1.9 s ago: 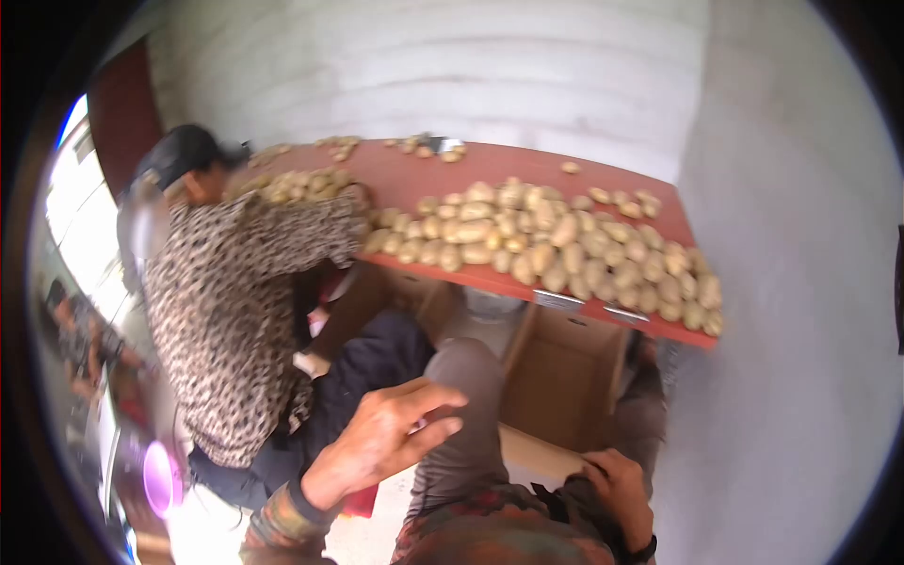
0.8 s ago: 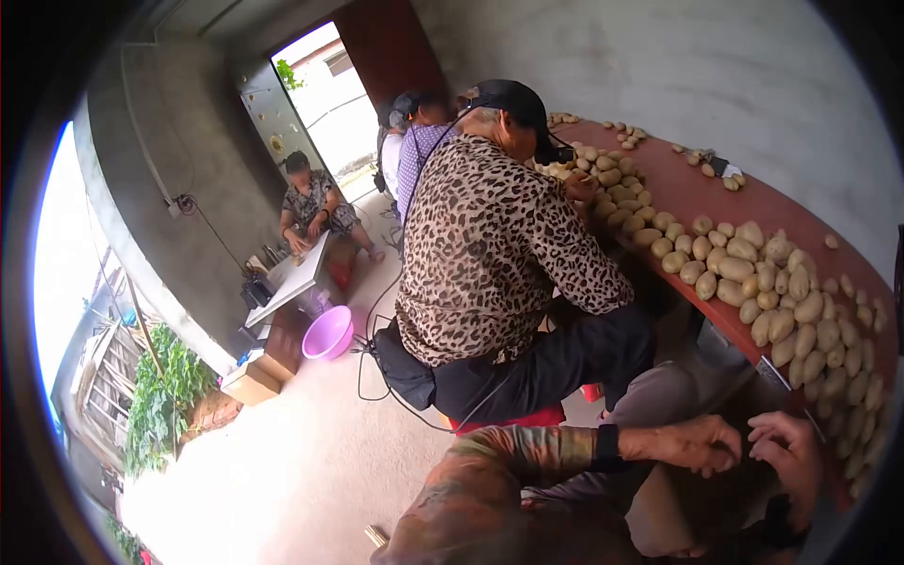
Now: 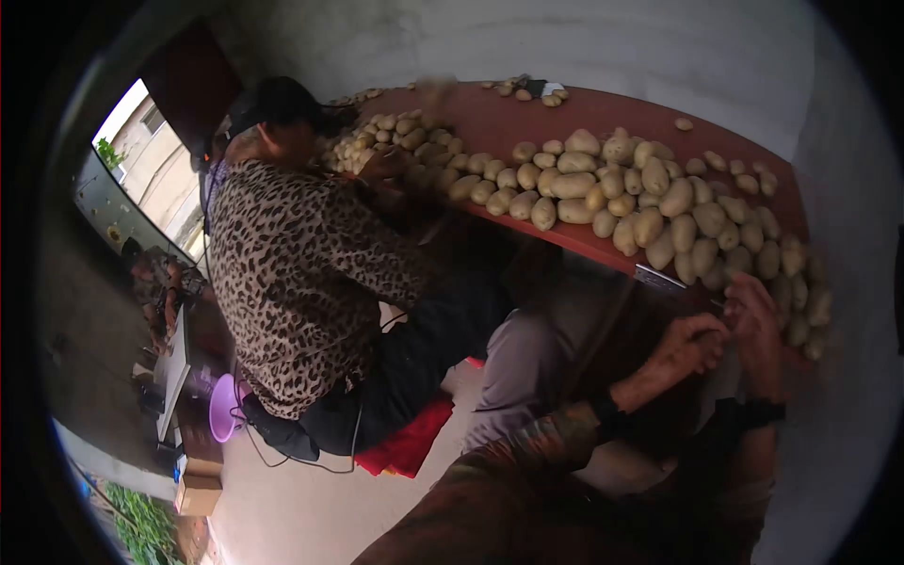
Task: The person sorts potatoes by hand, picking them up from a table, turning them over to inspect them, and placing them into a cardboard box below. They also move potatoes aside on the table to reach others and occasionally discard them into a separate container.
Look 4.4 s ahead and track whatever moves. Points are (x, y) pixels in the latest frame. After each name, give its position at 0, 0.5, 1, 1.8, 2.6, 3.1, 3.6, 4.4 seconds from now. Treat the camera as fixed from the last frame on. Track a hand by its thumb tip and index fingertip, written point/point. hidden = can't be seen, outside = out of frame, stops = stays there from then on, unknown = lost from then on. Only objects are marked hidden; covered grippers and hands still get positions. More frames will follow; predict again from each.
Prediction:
small oval potato: (678, 196) (678, 196) (678, 196) (678, 196) (678, 196) (678, 196) (693, 221) (655, 369)
left hand: (719, 338)/(726, 340) (672, 368)/(676, 371) (715, 361)/(718, 364) (693, 380)/(699, 376) (742, 326)/(740, 330) (735, 262)/(738, 240) (725, 248)/(733, 221) (678, 352)/(673, 352)
right hand: (752, 290)/(738, 277) (783, 280)/(771, 269) (794, 295)/(787, 284) (770, 282)/(761, 266) (811, 301)/(805, 295) (808, 305)/(801, 299) (797, 298)/(787, 295) (792, 282)/(783, 280)

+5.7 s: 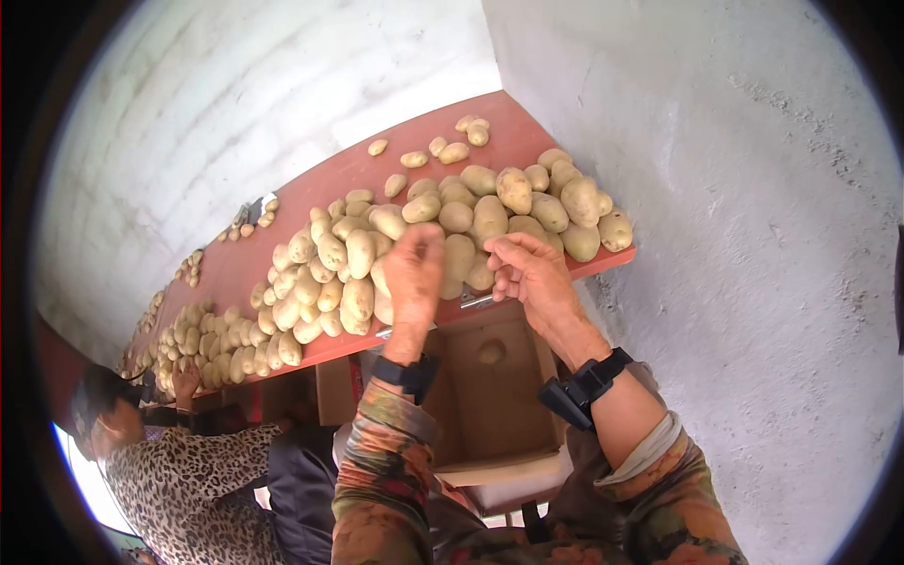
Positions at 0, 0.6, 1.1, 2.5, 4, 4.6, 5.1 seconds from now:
plump oval potato: (458, 257) (459, 250) (481, 327) (537, 426) stops
left hand: (441, 243)/(438, 233) (474, 263)/(462, 230) (490, 335)/(472, 309) (446, 325)/(454, 317) (379, 300)/(389, 293) (358, 317)/(370, 309) (339, 321)/(353, 313)
right hand: (499, 241)/(490, 248) (513, 230)/(501, 237) (519, 232)/(510, 239) (480, 256)/(471, 261) (407, 259)/(388, 239) (358, 265)/(354, 238) (337, 183)/(340, 164)

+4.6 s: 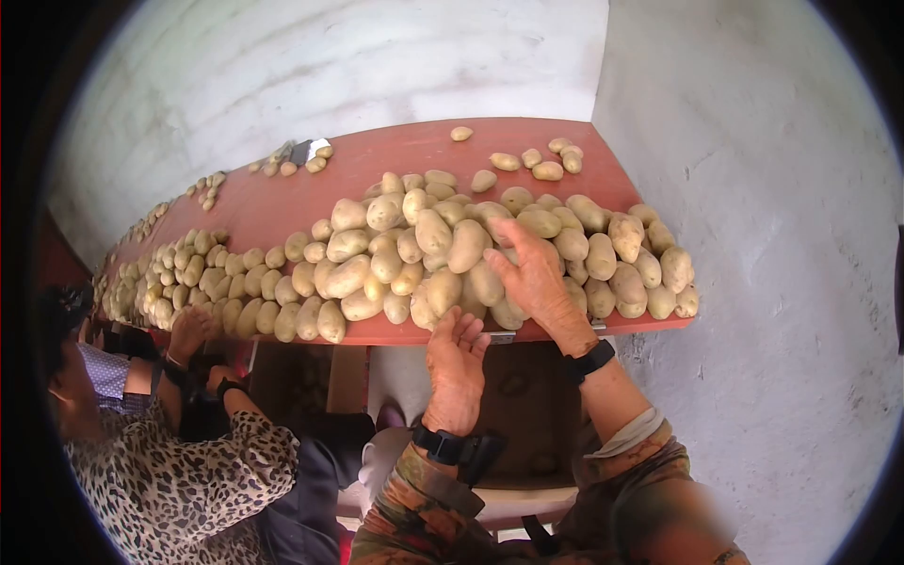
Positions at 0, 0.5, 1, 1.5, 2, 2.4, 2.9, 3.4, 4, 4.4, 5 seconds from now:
large oval potato: (466, 246) (466, 246) (466, 246) (466, 246) (472, 239) (495, 238) (454, 329) (464, 349) (475, 359) (476, 360) hidden
left hand: (448, 314)/(458, 308) (427, 311)/(441, 307) (439, 313)/(454, 308) (466, 315)/(478, 313) (462, 313)/(473, 310) (444, 316)/(457, 314) (420, 317)/(449, 308) (435, 326)/(465, 325) (450, 335)/(479, 338) (454, 338)/(462, 333) (458, 337)/(472, 333)
right hand: (491, 257)/(495, 226) (535, 160)/(532, 141) (523, 190)/(515, 179) (466, 236)/(473, 202) (459, 256)/(469, 218) (494, 231)/(498, 208) (447, 328)/(440, 305) (521, 274)/(520, 266) (522, 263)/(524, 258) (496, 279)/(501, 262) (485, 306)/(482, 264)

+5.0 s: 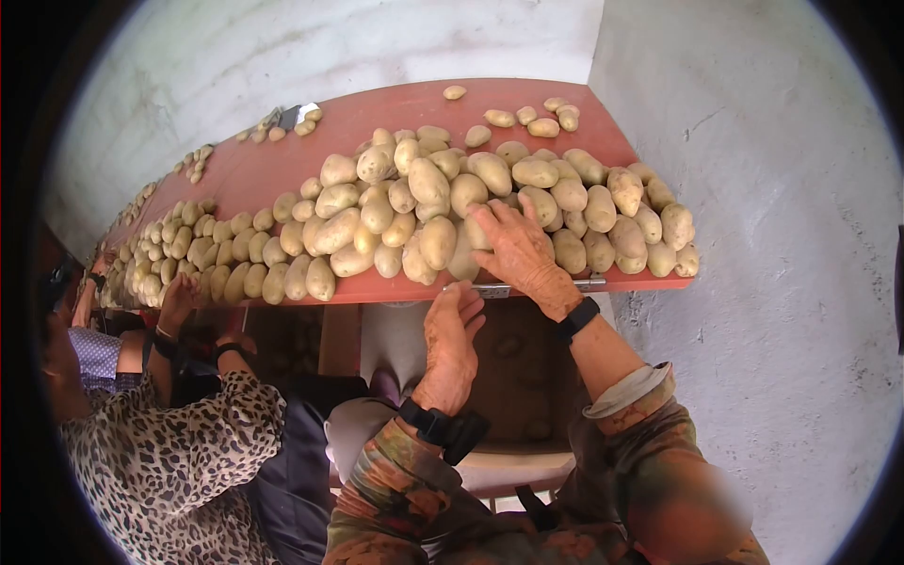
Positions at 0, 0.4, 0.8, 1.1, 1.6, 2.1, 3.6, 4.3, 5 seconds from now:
oblong tan potato: (480, 230) (476, 219) (448, 303) (478, 316) (493, 327) hidden hidden hidden hidden
oblong brownish potato: (517, 243) (517, 243) (517, 243) (517, 243) (517, 243) (517, 243) (484, 313) (498, 328) (507, 338)
left hand: (453, 284)/(467, 283) (437, 275)/(460, 274) (421, 268)/(447, 267) (466, 278)/(476, 283) (491, 290)/(497, 295) (492, 294)/(495, 289) (478, 273)/(485, 278) (495, 287)/(500, 293) (498, 299)/(498, 298)
right hand: (481, 253)/(478, 209) (474, 243)/(479, 198) (466, 282)/(461, 248) (531, 245)/(531, 214) (528, 272)/(508, 226) (533, 251)/(510, 229) (515, 248)/(519, 219) (538, 178)/(548, 150) (533, 179)/(541, 153)

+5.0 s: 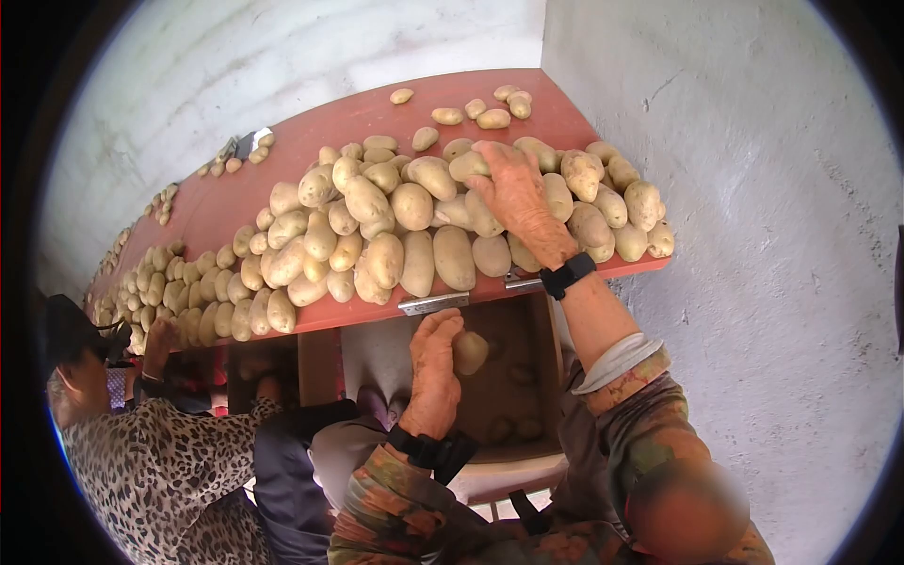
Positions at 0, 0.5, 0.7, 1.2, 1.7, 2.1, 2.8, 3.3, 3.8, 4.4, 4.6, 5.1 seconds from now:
oval yellowish potato: (472, 167) (403, 249) (400, 296) (417, 330) (432, 333) (449, 342) hidden hidden hidden hidden hidden hidden
tapered tan potato: (483, 213) (483, 213) (483, 213) hidden hidden hidden hidden (458, 223) (419, 311) (447, 330) (452, 335) (454, 339)
left hand: (453, 314)/(456, 312) (384, 290)/(418, 283) (354, 290)/(388, 262) (396, 289)/(408, 296) (416, 293)/(424, 302) (445, 297)/(447, 309) (431, 293)/(440, 295) (421, 293)/(435, 293) (375, 282)/(411, 261) (435, 287)/(447, 296) (439, 291)/(451, 300) (444, 298)/(452, 303)
right hand: (475, 181)/(480, 151) (415, 268)/(411, 228) (409, 321)/(402, 280) (456, 253)/(458, 220) (467, 232)/(470, 202) (472, 227)/(475, 196) (472, 238)/(464, 199) (458, 238)/(460, 210) (417, 344)/(402, 283) (496, 225)/(504, 193) (500, 225)/(507, 194) (496, 233)/(499, 203)

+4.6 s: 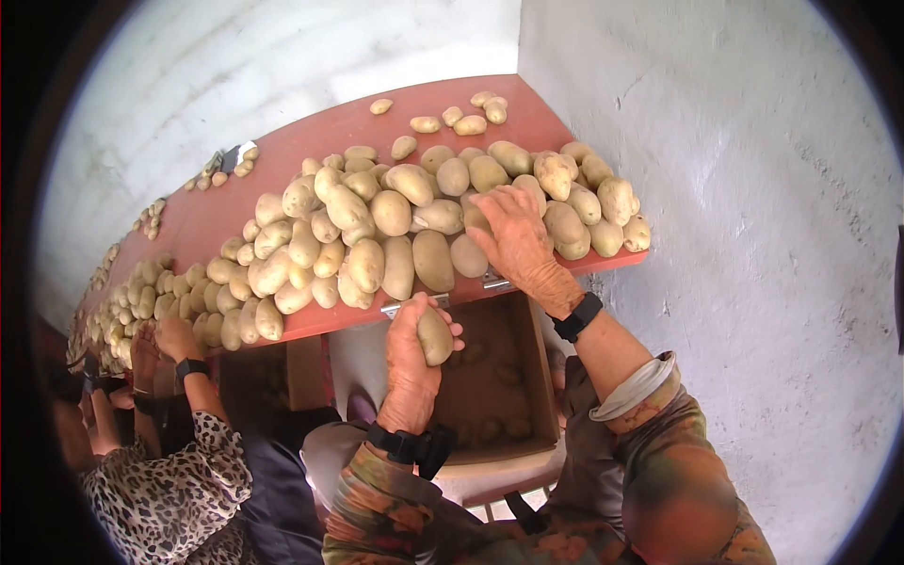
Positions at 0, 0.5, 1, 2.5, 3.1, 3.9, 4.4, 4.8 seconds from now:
smooth tan potato: (479, 216) (479, 216) (470, 215) (439, 329) (455, 335) hidden hidden hidden
long tan potato: (564, 225) (564, 225) (564, 225) hidden hidden (406, 250) (415, 306) (433, 311)
left hand: (419, 294)/(432, 303) (424, 301)/(433, 307) (407, 297)/(420, 296) (440, 300)/(445, 297) (456, 306)/(458, 300) (380, 263)/(426, 248) (378, 266)/(415, 272) (401, 269)/(433, 278)
right hand: (475, 229)/(481, 198) (474, 238)/(475, 208) (459, 236)/(464, 209) (521, 223)/(513, 187) (527, 218)/(513, 189) (435, 282)/(415, 252) (500, 200)/(507, 167) (558, 179)/(570, 151)

